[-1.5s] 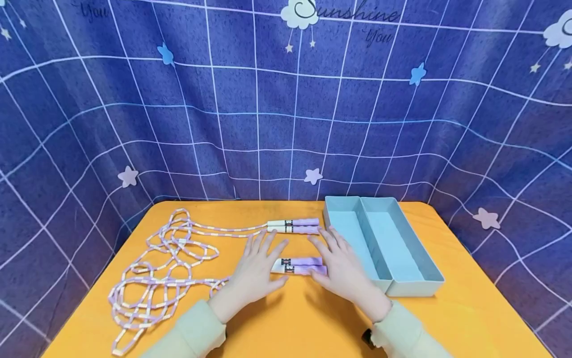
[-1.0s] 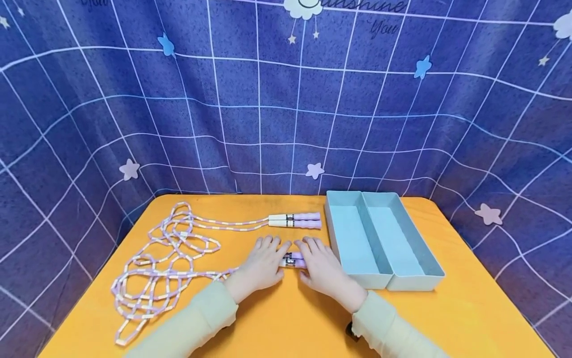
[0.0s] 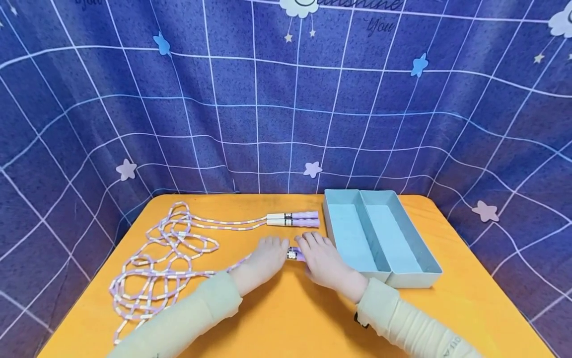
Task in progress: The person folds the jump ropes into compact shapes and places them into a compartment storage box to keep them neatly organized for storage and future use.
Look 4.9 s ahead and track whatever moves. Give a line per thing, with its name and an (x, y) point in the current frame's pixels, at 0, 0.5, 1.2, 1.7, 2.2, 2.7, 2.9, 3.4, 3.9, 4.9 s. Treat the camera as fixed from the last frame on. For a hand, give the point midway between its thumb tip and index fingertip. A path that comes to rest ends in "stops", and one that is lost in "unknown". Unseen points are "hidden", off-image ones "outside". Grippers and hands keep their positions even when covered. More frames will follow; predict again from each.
purple and white beaded jump rope: (292, 254) (296, 241) (303, 236) (306, 228) (319, 205) (337, 176) (344, 171) (339, 179) (322, 201) (306, 218)
left hand: (276, 248) (281, 232) (285, 226) (280, 225) (263, 233) (260, 250) (264, 260) (269, 260) (282, 245) (295, 193)
right hand: (296, 252) (295, 235) (305, 226) (317, 218) (333, 196) (357, 176) (368, 173) (359, 180) (341, 194) (326, 204)

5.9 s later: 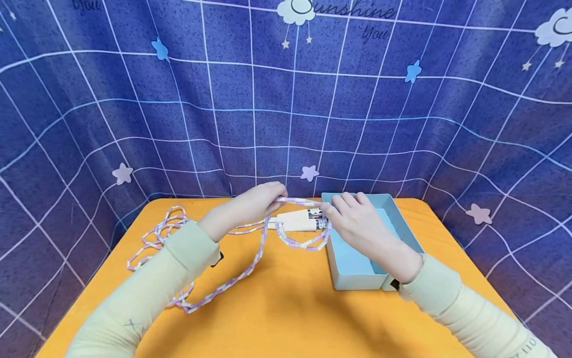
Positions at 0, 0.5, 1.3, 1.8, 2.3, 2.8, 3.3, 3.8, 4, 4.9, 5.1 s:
purple and white beaded jump rope: (304, 220) (306, 213) (312, 205) (317, 197) (318, 198) (314, 209) (309, 224) (303, 234) (300, 241) stops
left hand: (279, 202) (266, 214) (266, 246) (270, 269) (283, 280) (290, 249) (281, 213) (277, 183) (281, 180) (262, 182) (260, 189)
right hand: (322, 208) (326, 202) (334, 197) (338, 191) (337, 191) (330, 199) (322, 212) (318, 219) (314, 225) stops

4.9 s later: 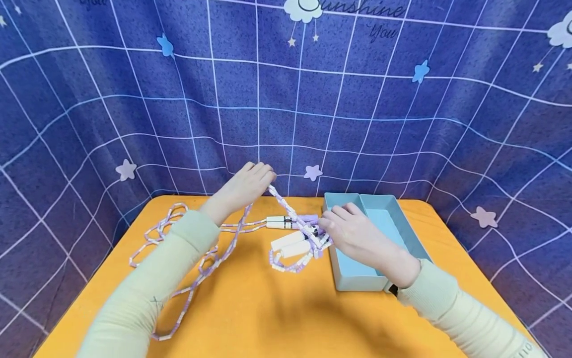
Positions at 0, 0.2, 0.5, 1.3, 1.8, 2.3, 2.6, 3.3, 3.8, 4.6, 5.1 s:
purple and white beaded jump rope: (300, 244) (302, 242) (305, 236) (313, 205) (318, 188) (322, 179) (319, 181) (315, 194) (312, 207) (298, 236) (299, 245)
left hand: (266, 181) (264, 188) (268, 198) (271, 226) (280, 243) (286, 260) (288, 271) (296, 262) (303, 229) (286, 184) (280, 180)
right hand: (320, 226) (320, 225) (324, 222) (335, 202) (336, 193) (339, 184) (337, 187) (332, 191) (321, 203) (312, 223) (314, 229)

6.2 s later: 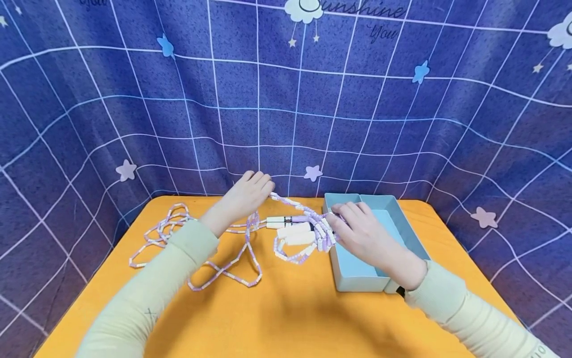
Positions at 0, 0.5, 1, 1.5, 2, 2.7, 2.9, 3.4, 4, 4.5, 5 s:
purple and white beaded jump rope: (308, 235) (312, 220) (316, 205) (317, 195) (317, 194) (313, 213) (316, 223) (302, 260) (303, 270) (300, 263) (305, 238)
left hand: (264, 190) (265, 210) (270, 228) (280, 245) (289, 260) (298, 244) (296, 236) (287, 210) (285, 200) (270, 187) (268, 195)
right hand: (323, 222) (329, 211) (332, 199) (331, 193) (331, 193) (328, 205) (325, 213) (315, 239) (311, 244) (308, 238) (318, 222)

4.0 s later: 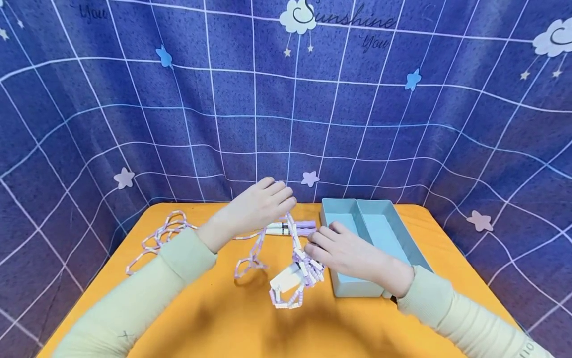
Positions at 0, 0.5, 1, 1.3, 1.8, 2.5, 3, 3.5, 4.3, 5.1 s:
purple and white beaded jump rope: (299, 274) (297, 267) (301, 243) (304, 225) (307, 206) (315, 190) (314, 205) (312, 245) (296, 265) (300, 261)
left hand: (281, 204) (267, 192) (265, 200) (266, 209) (285, 224) (296, 245) (306, 248) (304, 227) (286, 203) (260, 197)
right hand: (307, 248) (304, 242) (314, 226) (314, 214) (321, 201) (332, 191) (332, 201) (317, 226) (308, 243) (313, 240)

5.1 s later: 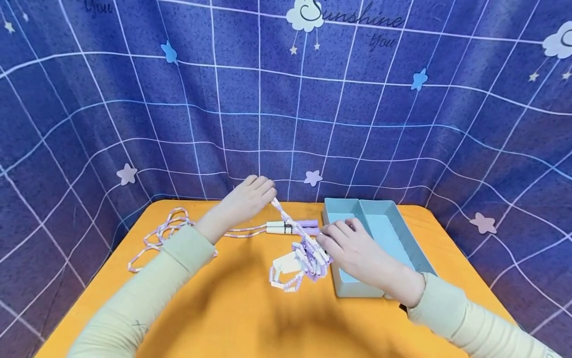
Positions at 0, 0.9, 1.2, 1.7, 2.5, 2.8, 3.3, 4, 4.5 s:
purple and white beaded jump rope: (304, 261) (315, 222) (322, 213) (328, 199) (322, 206) (318, 223) (305, 261) (301, 278) (307, 274)
left hand: (264, 196) (274, 223) (276, 234) (277, 242) (305, 257) (306, 240) (299, 223) (286, 209) (281, 207)
right hand: (318, 240) (332, 215) (339, 209) (343, 199) (339, 203) (331, 217) (317, 240) (310, 254) (319, 252)

